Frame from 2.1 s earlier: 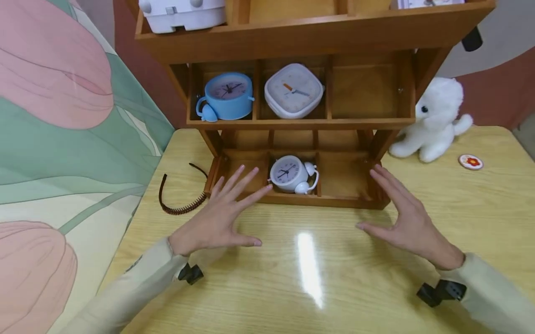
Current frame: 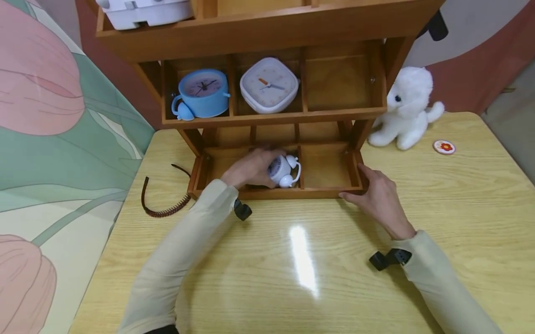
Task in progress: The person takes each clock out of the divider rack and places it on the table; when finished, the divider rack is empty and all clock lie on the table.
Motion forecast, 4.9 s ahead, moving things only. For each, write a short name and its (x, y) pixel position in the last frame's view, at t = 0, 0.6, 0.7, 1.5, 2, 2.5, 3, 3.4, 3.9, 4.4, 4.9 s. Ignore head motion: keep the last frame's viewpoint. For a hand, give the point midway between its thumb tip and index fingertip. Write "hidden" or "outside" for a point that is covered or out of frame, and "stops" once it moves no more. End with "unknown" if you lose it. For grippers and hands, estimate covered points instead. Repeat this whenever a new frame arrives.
white twin-bell alarm clock: (279, 170) (276, 162) (272, 163) (240, 209) (221, 228) (216, 229) (211, 227) (211, 224) (205, 224) stops
left hand: (283, 172) (280, 163) (275, 165) (249, 212) (227, 230) (220, 233) (217, 230) (216, 228) (221, 215) (209, 99) (225, 91)

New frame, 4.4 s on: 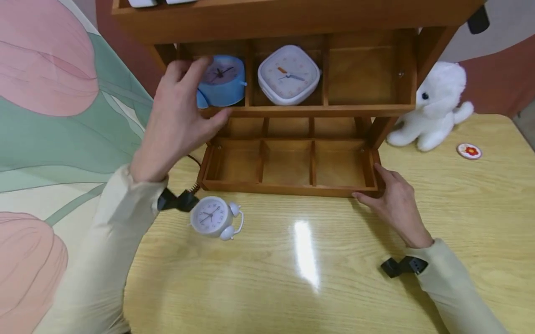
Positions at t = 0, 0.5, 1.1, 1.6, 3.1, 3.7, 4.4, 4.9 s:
blue twin-bell alarm clock: (221, 81) (223, 77) (223, 80) (220, 79) (263, 189) (270, 213) (263, 218) (266, 220)
left hand: (225, 88) (242, 80) (240, 77) (240, 76) (283, 195) (288, 216) (280, 221) (283, 223)

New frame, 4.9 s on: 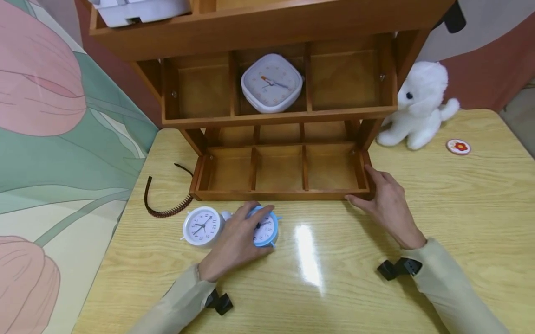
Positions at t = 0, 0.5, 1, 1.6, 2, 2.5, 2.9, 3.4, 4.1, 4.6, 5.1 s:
white rounded square clock: (272, 83) (272, 83) (272, 83) (272, 83) (272, 83) (272, 83) (272, 83) (276, 81) (277, 82) (279, 75) (300, 112)
left hand: (276, 229) (276, 228) (276, 229) (271, 210) (259, 145) (284, 91) (301, 79) (297, 76) (294, 79) (297, 72) (320, 116)

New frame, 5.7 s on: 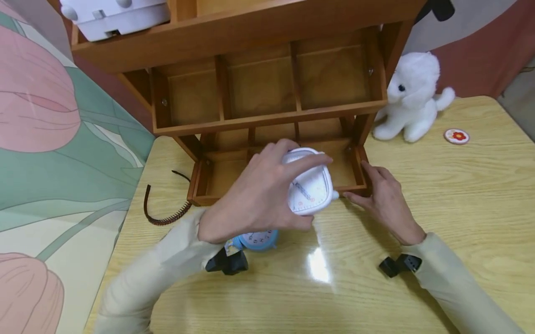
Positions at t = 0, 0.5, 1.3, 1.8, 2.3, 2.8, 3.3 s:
white rounded square clock: (305, 181) (306, 216) (313, 229) (316, 227) (319, 225) (313, 226) (313, 226)
left hand: (323, 193) (323, 227) (328, 240) (330, 239) (333, 235) stops

